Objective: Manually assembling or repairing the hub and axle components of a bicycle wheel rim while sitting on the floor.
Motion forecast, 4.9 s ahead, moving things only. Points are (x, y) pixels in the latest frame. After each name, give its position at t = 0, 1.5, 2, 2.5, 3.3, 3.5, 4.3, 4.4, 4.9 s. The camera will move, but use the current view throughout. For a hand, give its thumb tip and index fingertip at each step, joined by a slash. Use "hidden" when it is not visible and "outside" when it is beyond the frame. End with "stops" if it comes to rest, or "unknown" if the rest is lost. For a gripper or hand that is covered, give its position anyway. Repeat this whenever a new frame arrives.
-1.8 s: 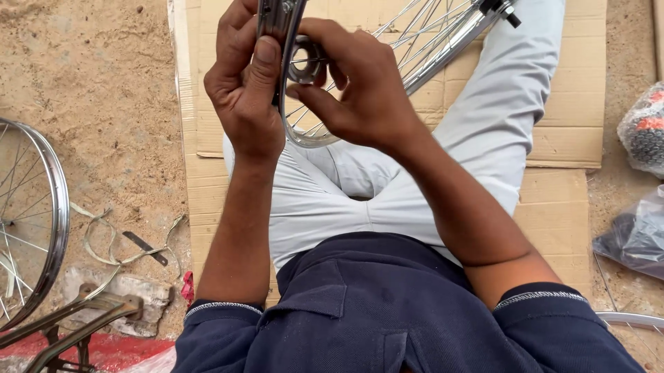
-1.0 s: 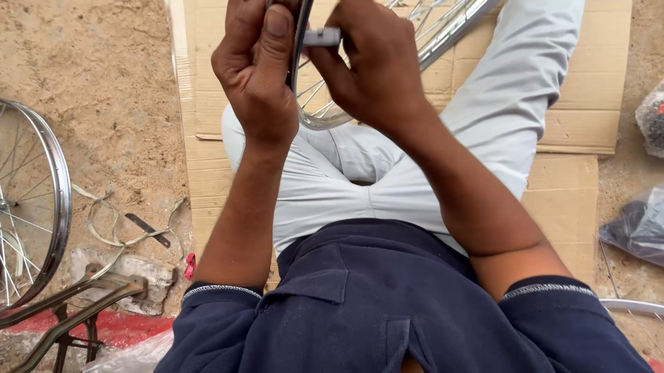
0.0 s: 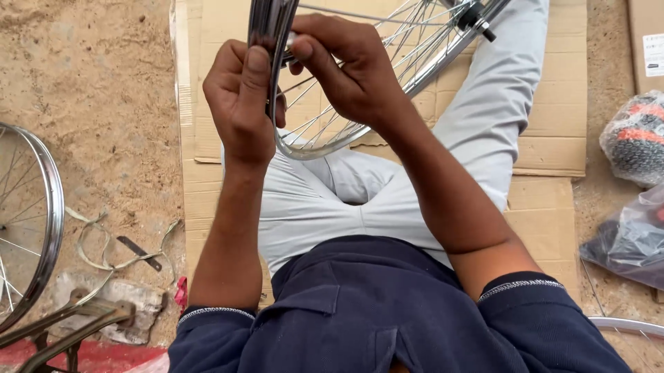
chrome spoked bicycle wheel: (389, 36) (385, 37) (384, 36) (390, 45) (383, 31) (387, 33) (370, 37) (367, 35) (376, 36)
round metal spoke wrench: (292, 48) (294, 59) (295, 61) (299, 72) (337, 64) (309, 78) (274, 60) (273, 60) (293, 58)
left hand: (254, 58)/(272, 78) (248, 47)/(259, 55) (253, 53)/(265, 48) (263, 65)/(267, 24) (265, 78)/(292, 67) (267, 78)/(294, 104) (238, 49)/(255, 65) (235, 47)/(252, 63) (248, 51)/(261, 60)
right hand: (300, 50)/(282, 34) (276, 58)/(275, 17) (284, 64)/(279, 34) (284, 96)/(286, 41) (324, 80)/(340, 42) (304, 80)/(299, 53) (271, 72)/(267, 36) (275, 74)/(271, 24) (291, 61)/(282, 31)

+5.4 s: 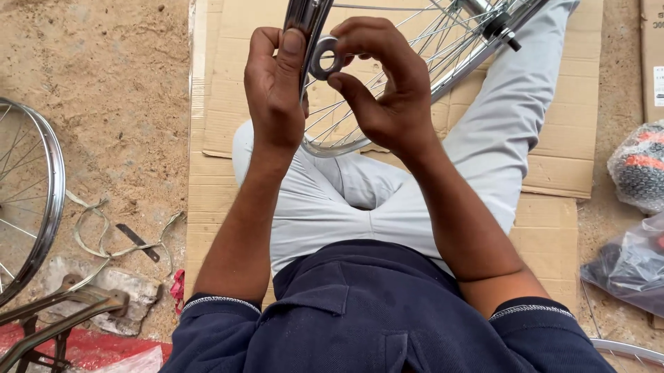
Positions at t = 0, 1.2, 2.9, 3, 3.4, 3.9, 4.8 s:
chrome spoked bicycle wheel: (413, 44) (436, 42) (410, 60) (405, 57) (409, 60) outside (451, 8)
round metal spoke wrench: (327, 58) (352, 46) hidden (308, 53) (314, 60) (323, 56) (333, 55)
left hand: (287, 35)/(295, 50) (306, 72)/(316, 69) (263, 44)/(292, 62) (263, 48)/(292, 64) (272, 54)/(296, 69) (281, 43)/(298, 70) (284, 42)/(302, 65)
right hand: (326, 54)/(323, 16) (337, 69)/(360, 47) unknown

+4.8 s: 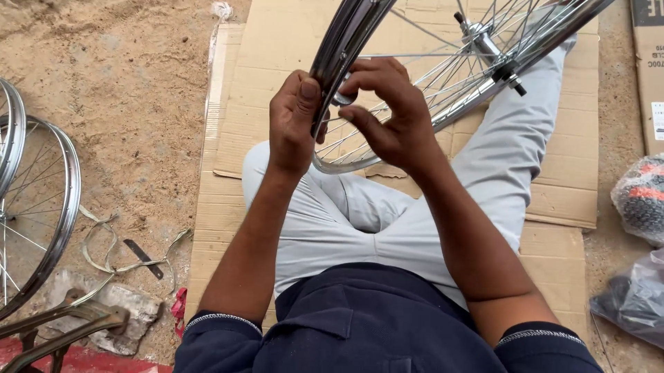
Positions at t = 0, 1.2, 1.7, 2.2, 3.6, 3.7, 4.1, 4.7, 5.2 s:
chrome spoked bicycle wheel: (448, 57) (431, 70) (430, 72) (425, 76) (437, 82) (439, 83) (453, 85) (411, 89) (403, 99)
round metal spoke wrench: (344, 94) (342, 108) (341, 109) (347, 111) (352, 112) (365, 111) (415, 126) (341, 92) (327, 90)
left hand: (302, 83)/(316, 102) (315, 86)/(314, 109) (316, 90)/(315, 113) (321, 92)/(320, 120) (328, 91)/(324, 119) (331, 91)/(328, 118) (362, 123)/(373, 138) (308, 82)/(314, 95) (295, 72)/(300, 92)
right hand: (336, 114)/(347, 86) (342, 110)/(347, 79) (337, 129)/(345, 93) (348, 114)/(353, 83) (343, 122)/(349, 86) (351, 142)/(366, 102) (403, 140)/(423, 107) (336, 104)/(348, 61) (313, 99)/(321, 57)

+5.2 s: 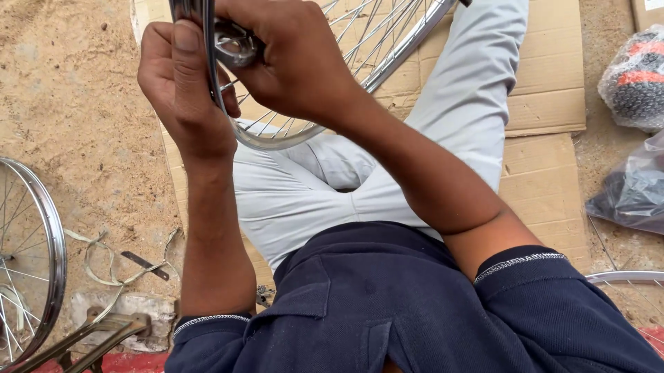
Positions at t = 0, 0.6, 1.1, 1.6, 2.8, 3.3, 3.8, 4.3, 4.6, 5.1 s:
chrome spoked bicycle wheel: (327, 31) (327, 26) (334, 15) (333, 24) outside (347, 7) (353, 3) (355, 3) (352, 8) (348, 5)
round metal spoke wrench: (236, 46) (239, 46) (231, 50) (240, 52) (275, 37) (259, 55) (263, 54) (256, 63) (260, 65) (263, 55)
left hand: (176, 34)/(204, 56) (184, 42)/(209, 48) (185, 44)/(210, 56) (192, 47)/(216, 59) (214, 53)/(237, 77) (204, 48)/(226, 66) (205, 45)/(225, 64) (205, 51)/(227, 67) stops
right hand: (223, 62)/(210, 4) (232, 43)/(232, 31) (225, 66)/(210, 15) (236, 52)/(227, 23) (273, 63)/(260, 27) (247, 68)/(227, 32) (256, 51)/(242, 21) (262, 82)/(245, 42) (259, 81)/(240, 33) (255, 52)/(239, 21)

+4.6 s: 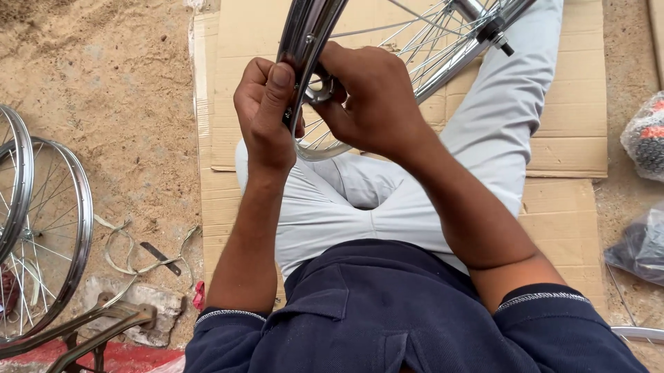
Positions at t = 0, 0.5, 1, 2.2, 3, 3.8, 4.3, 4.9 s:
chrome spoked bicycle wheel: (410, 48) (405, 45) (406, 54) (403, 52) (396, 53) (399, 47) (406, 44) (411, 42)
round metal spoke wrench: (319, 86) (321, 77) (317, 90) (326, 78) (340, 60) (295, 81) (299, 80) (300, 86)
left hand: (278, 70)/(287, 84) (275, 72)/(287, 85) (278, 72)/(290, 88) (280, 72)/(297, 78) (282, 90)/(306, 113) (258, 69)/(282, 80) (261, 69)/(275, 78) (263, 79)/(281, 85)
right hand: (314, 100)/(308, 57) (314, 74)/(307, 47) (311, 95)/(305, 61) (312, 115)/(323, 67) (341, 69)/(352, 52) (297, 96)/(285, 68) (300, 94)/(299, 61) (293, 96)/(295, 69)

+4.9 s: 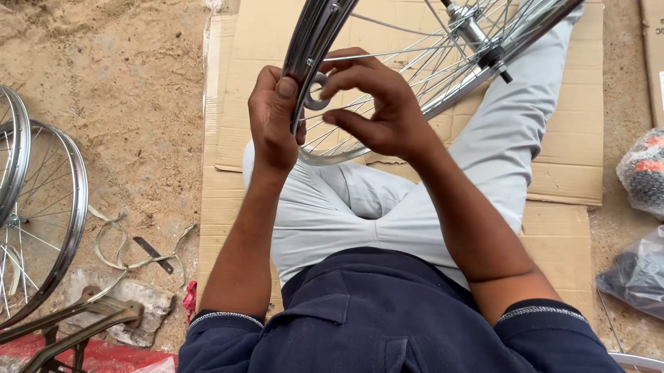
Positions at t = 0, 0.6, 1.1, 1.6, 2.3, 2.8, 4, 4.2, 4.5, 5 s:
chrome spoked bicycle wheel: (425, 57) (422, 55) (418, 62) (423, 59) (418, 65) (412, 56) (410, 62) (426, 57) (431, 55) (419, 62)
round metal spoke wrench: (316, 91) (315, 90) (320, 86) (322, 95) (338, 66) (323, 95) (331, 96) (330, 103) (331, 107) (334, 100)
left hand: (285, 81)/(298, 89) (283, 84)/(296, 90) (286, 85)/(298, 94) (290, 83)/(301, 88) (296, 79)/(309, 72) (295, 84)/(307, 101) (299, 85)/(302, 95) (297, 89)/(302, 98) (297, 89)/(301, 99) (305, 85)/(307, 92)
right hand: (309, 100)/(313, 75) (322, 111)/(321, 96) (315, 101)/(316, 83) (318, 95)/(314, 86) (338, 87)/(349, 69) (324, 80)/(319, 80) (330, 98)/(330, 68) (328, 126)/(329, 71) (327, 126)/(331, 93) (333, 101)/(333, 81)

